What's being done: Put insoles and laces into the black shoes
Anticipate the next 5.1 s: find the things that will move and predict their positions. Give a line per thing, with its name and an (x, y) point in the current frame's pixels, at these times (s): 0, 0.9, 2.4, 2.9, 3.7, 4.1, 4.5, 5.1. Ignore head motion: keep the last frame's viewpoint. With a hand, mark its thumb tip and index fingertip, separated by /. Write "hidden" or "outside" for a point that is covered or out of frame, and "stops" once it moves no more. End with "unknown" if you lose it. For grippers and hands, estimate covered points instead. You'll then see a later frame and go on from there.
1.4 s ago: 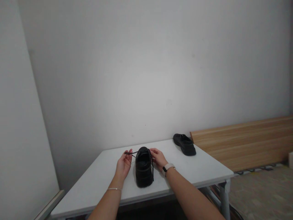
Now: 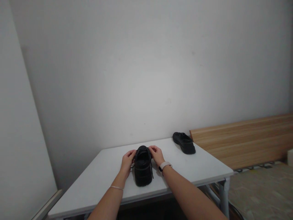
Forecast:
left hand: (136, 151)/(137, 151) (136, 152)/(137, 152) (134, 150)/(135, 149) (135, 151)/(137, 151) (133, 151)/(135, 150) (127, 149)/(130, 149) stops
right hand: (148, 147)/(148, 147) (148, 148)/(148, 148) (153, 146)/(151, 147) (150, 147)/(149, 148) (152, 147)/(151, 148) (157, 144)/(155, 144) (159, 144)/(157, 145) (154, 145)/(153, 146)

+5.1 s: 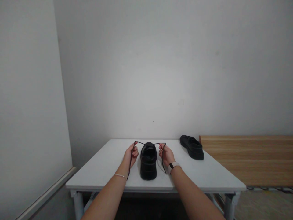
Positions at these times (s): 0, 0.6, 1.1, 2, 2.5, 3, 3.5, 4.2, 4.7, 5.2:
left hand: (136, 143)/(138, 143) (144, 147)/(145, 146) (144, 146)/(145, 145) (144, 144)/(144, 143) (144, 145)/(145, 145) (143, 144)/(143, 143) (143, 146)/(143, 145) (142, 145)/(141, 144) stops
right hand: (161, 143)/(159, 144) (154, 146)/(154, 146) (154, 145)/(154, 145) (154, 141)/(154, 141) (154, 143)/(154, 143) unknown

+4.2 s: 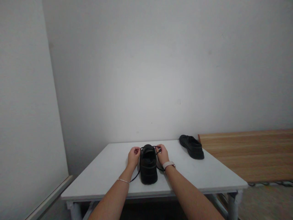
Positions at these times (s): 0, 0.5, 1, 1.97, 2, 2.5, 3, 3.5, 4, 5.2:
left hand: (141, 148)/(140, 147) (140, 148)/(139, 147) (140, 148)/(139, 147) (141, 148)/(141, 148) (141, 148)/(141, 148) (141, 149)/(141, 148) (135, 147)/(135, 146) (138, 148)/(138, 148) (130, 146)/(130, 147) (126, 138)/(126, 138)

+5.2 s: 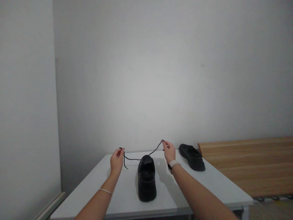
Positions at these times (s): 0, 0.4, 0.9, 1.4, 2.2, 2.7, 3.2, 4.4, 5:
black leather shoe: (147, 178) (147, 178) (147, 178) (147, 178) (148, 179) (148, 179) (146, 175) (146, 166) (147, 170)
black shoelace: (143, 158) (135, 152) (127, 155) (109, 164) (93, 192) (90, 193) stops
left hand: (124, 148)/(123, 149) (133, 142)/(132, 143) (125, 143)/(123, 145) (113, 145)/(111, 148) (83, 195)/(79, 200) (97, 184)/(98, 177) (154, 196)/(137, 168) (154, 200)/(136, 168) (155, 197)/(141, 167)
right hand: (162, 141)/(163, 141) (134, 142)/(135, 143) (125, 147)/(126, 148) (139, 159)/(142, 160) (138, 173)/(140, 170) (143, 178)/(144, 175) unknown

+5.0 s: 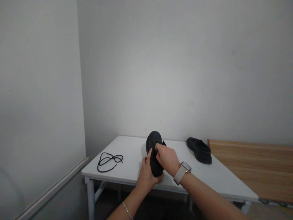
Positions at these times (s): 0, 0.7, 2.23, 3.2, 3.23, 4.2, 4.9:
black leather shoe: (155, 153) (155, 154) (153, 155) (126, 132) (123, 130) hidden (114, 140)
gray insole: (159, 149) (159, 149) (116, 140) (111, 158) stops
black leather shoe: (200, 150) (200, 150) (200, 150) (200, 150) (200, 150) (197, 147) (185, 160)
left hand: (161, 175)/(151, 150) (159, 175)/(149, 150) (160, 175)/(149, 152) (133, 144)/(119, 130) (130, 142)/(117, 128) unknown
right hand: (156, 151)/(157, 151) (160, 149)/(157, 146) (113, 149)/(110, 147) (133, 183)/(125, 185) (138, 180)/(131, 182) (193, 154)/(191, 152) (180, 152)/(181, 152)

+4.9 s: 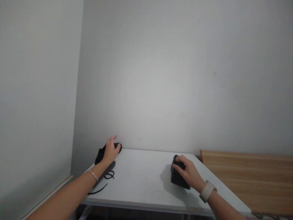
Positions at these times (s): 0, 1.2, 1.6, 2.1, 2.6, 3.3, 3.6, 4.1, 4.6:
black leather shoe: (180, 173) (150, 185) (149, 179) stops
left hand: (122, 142)/(119, 137) (151, 165)/(150, 164) (150, 157)/(152, 159) (148, 157)/(150, 157) (148, 158)/(150, 157) (148, 159)/(150, 157) (147, 159)/(149, 157) (147, 159)/(149, 157) (144, 155)/(147, 155)
right hand: (174, 165)/(176, 165) (154, 163)/(152, 162) (152, 160)/(151, 159) (148, 161)/(148, 157) (149, 163)/(150, 159) (148, 160)/(149, 160) (150, 161)/(151, 160) (156, 159)/(156, 157) (149, 163)/(149, 162)

